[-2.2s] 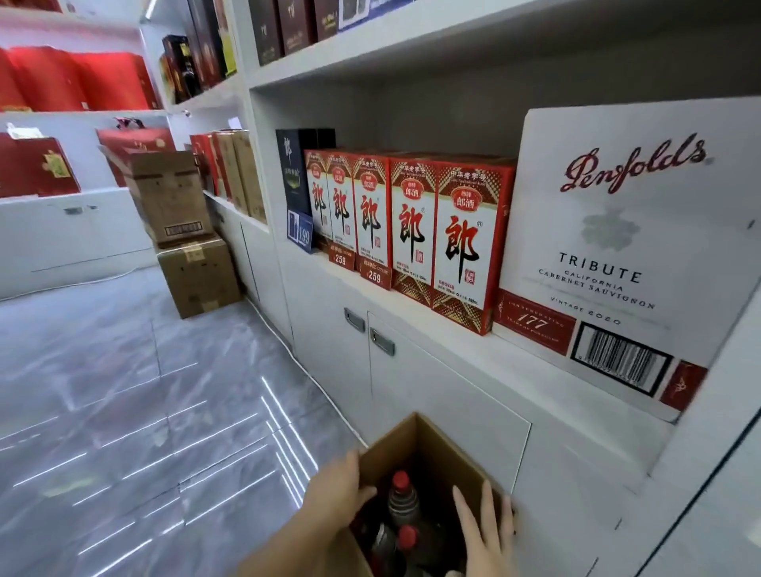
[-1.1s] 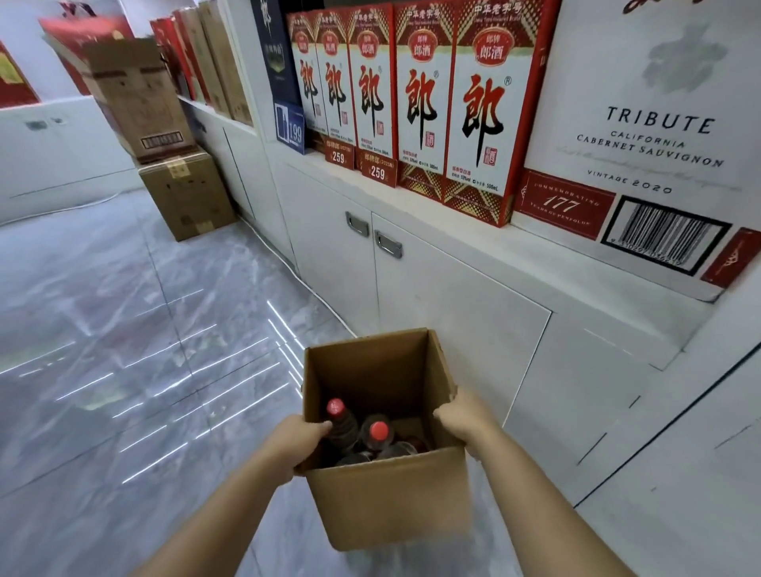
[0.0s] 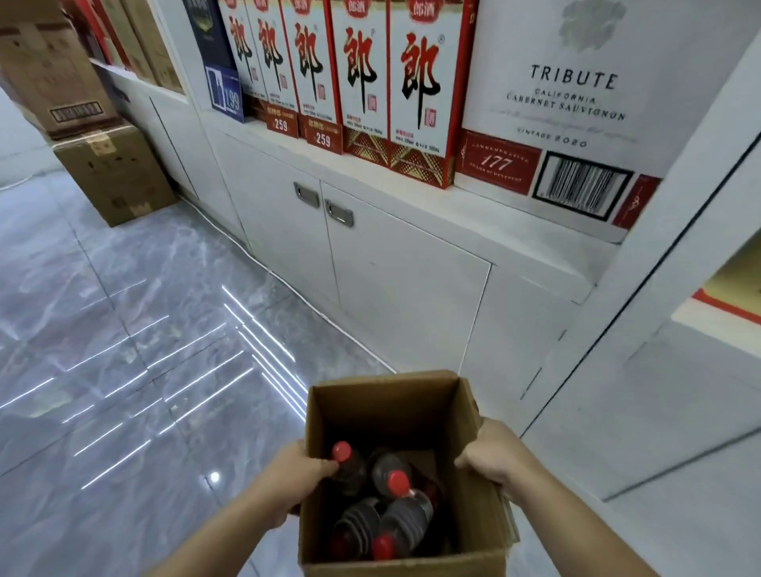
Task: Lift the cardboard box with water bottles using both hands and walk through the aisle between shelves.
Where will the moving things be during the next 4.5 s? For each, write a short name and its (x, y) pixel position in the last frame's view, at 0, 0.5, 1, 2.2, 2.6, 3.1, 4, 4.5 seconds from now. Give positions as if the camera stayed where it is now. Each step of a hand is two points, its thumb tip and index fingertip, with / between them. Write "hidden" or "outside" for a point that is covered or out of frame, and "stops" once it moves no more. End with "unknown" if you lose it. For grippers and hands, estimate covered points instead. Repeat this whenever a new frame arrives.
open brown cardboard box: (402, 488) (434, 516) hidden hidden hidden hidden hidden hidden
red-capped water bottle: (350, 470) (394, 470) hidden hidden hidden hidden hidden hidden
red-capped water bottle: (391, 475) (443, 484) hidden hidden hidden hidden hidden hidden
red-capped water bottle: (356, 528) (391, 546) hidden hidden hidden hidden hidden hidden
red-capped water bottle: (405, 522) (464, 555) hidden hidden hidden hidden hidden hidden
right hand: (455, 464)/(455, 444) (574, 487)/(555, 473) unknown

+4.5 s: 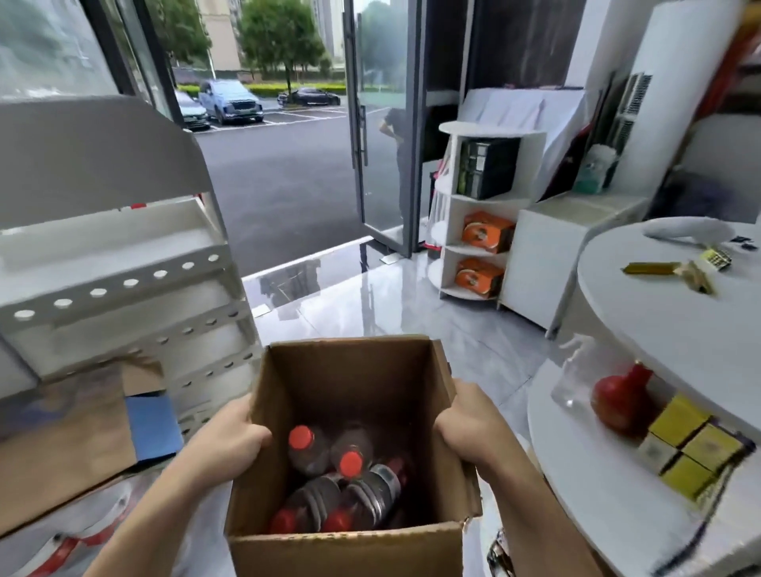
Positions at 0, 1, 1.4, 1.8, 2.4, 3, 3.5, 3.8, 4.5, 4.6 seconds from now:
open brown cardboard box: (351, 466) (398, 219) (435, 182) (498, 168) (578, 156) (669, 161) (740, 199) outside (743, 348) (738, 356)
red-capped water bottle: (309, 451) (387, 236) (433, 207) (495, 199) (577, 192) (660, 202) (728, 238) (758, 273) (740, 374) (735, 380)
red-capped water bottle: (352, 452) (403, 234) (443, 204) (505, 195) (585, 187) (670, 196) (740, 234) outside (744, 374) (739, 381)
red-capped water bottle: (309, 503) (382, 251) (423, 215) (486, 204) (564, 192) (647, 200) (712, 234) (742, 268) (725, 367) (721, 373)
red-capped water bottle: (367, 496) (404, 256) (439, 222) (500, 211) (576, 200) (659, 208) (723, 245) (750, 279) (729, 379) (725, 385)
left hand: (264, 445)/(280, 430) (371, 219)/(384, 214) (421, 189)/(430, 190) (486, 184)/(495, 182) (569, 178)/(575, 181) (652, 193)/(660, 196) (718, 225)/(728, 231) (752, 260)/outside (739, 362)/(745, 370) (735, 369)/(741, 376)
right hand: (447, 422)/(428, 411) (445, 233)/(443, 229) (482, 214)/(481, 207) (542, 205)/(542, 201) (615, 201)/(615, 196) (701, 214)/(701, 202) outside outside outside (755, 416)/(759, 412)

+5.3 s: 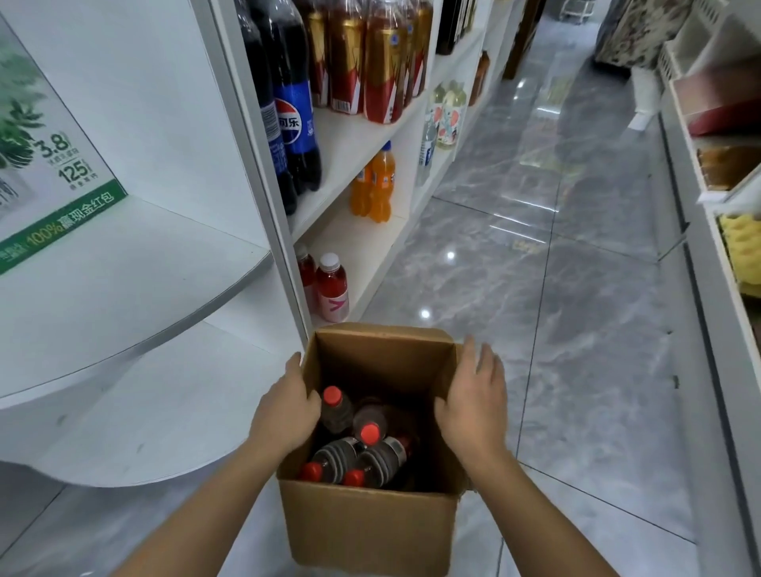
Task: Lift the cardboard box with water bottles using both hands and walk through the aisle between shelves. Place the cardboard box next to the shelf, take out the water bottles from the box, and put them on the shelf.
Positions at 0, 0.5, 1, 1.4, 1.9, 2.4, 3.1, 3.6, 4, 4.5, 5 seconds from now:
open brown cardboard box: (378, 446) (356, 447) stops
red-capped water bottle: (338, 412) (334, 409) (330, 407) (321, 375) (320, 338) hidden hidden hidden hidden hidden hidden
left hand: (317, 386)/(305, 353) (309, 397)/(287, 350) (309, 392)/(293, 357) (289, 340)/(321, 330) (320, 328)/(361, 321) unknown
right hand: (440, 399)/(466, 341) (339, 416)/(327, 376) (330, 400)/(328, 383) (323, 325)/(354, 297) (272, 365)/(333, 200) unknown

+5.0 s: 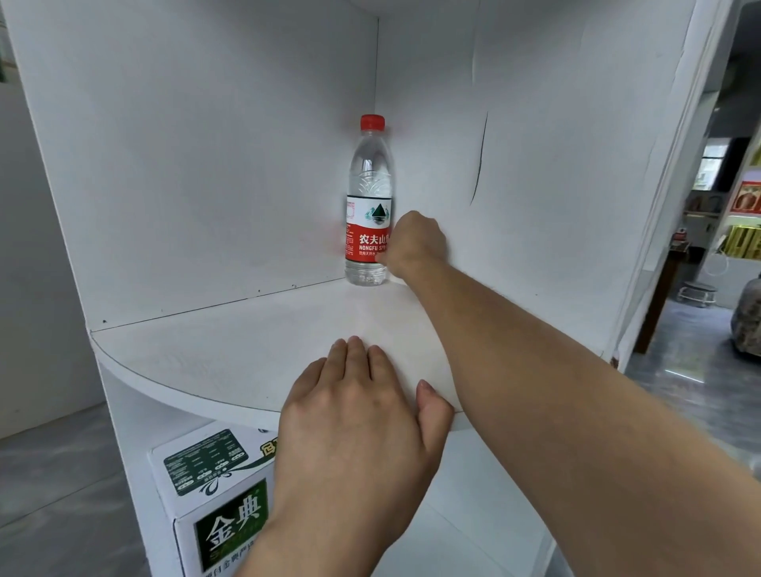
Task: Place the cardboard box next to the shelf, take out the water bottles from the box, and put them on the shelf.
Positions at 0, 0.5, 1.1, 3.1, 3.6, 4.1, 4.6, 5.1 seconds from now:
red-capped water bottle: outside outside outside outside outside (516, 227) (443, 216) (405, 211)
left hand: (410, 397)/(361, 401) (408, 387)/(370, 422) outside/(678, 523) unknown
right hand: (383, 245)/(395, 236) (369, 264)/(378, 251) (630, 575)/(608, 523) outside outside (480, 257)/(512, 200) (415, 295)/(431, 273) (387, 263)/(416, 250)

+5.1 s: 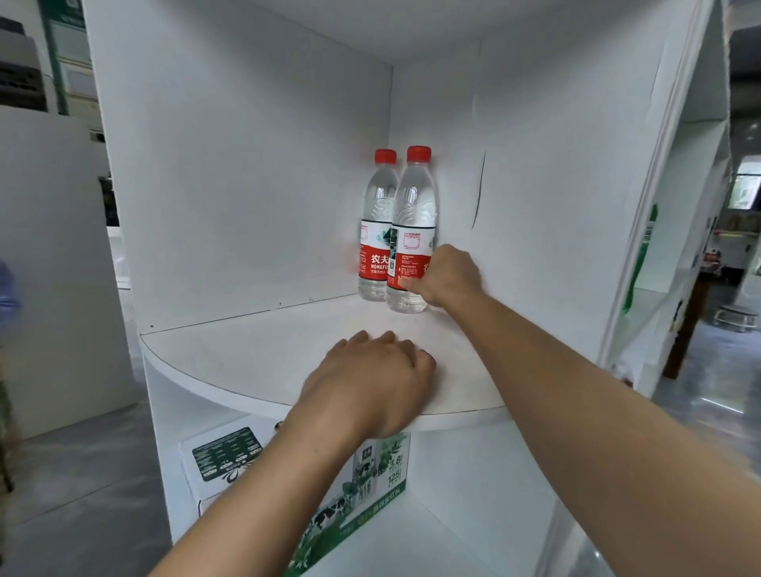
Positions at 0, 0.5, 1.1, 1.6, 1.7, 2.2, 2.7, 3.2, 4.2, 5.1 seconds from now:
red-capped water bottle: hidden hidden hidden outside outside outside outside outside outside (487, 258)
left hand: (416, 342)/(410, 359) (420, 348)/(412, 342) (581, 407)/(575, 395) outside outside outside outside outside outside/(758, 530) (505, 386)/(435, 354)
right hand: (394, 282)/(422, 270) (402, 328)/(428, 317) (575, 435)/(552, 406) outside outside outside outside outside outside (441, 303)/(476, 251)

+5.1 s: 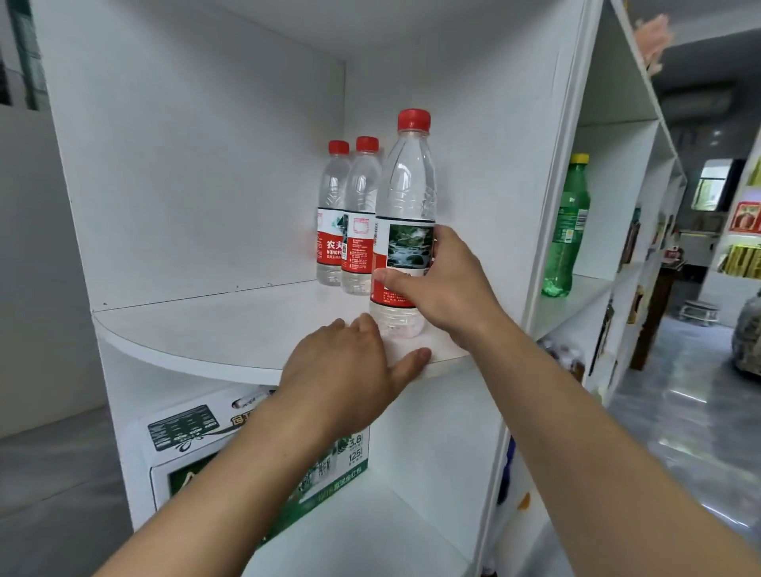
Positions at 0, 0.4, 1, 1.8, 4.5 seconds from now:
red-capped water bottle: (404, 230) (396, 225) (393, 225) (437, 281) hidden
left hand: (426, 347)/(373, 324) (422, 348)/(372, 343) (421, 343)/(374, 346) (539, 407)/(537, 408) outside
right hand: (375, 276)/(411, 230) (368, 261)/(397, 237) (371, 270)/(415, 244) (543, 381)/(527, 369) outside

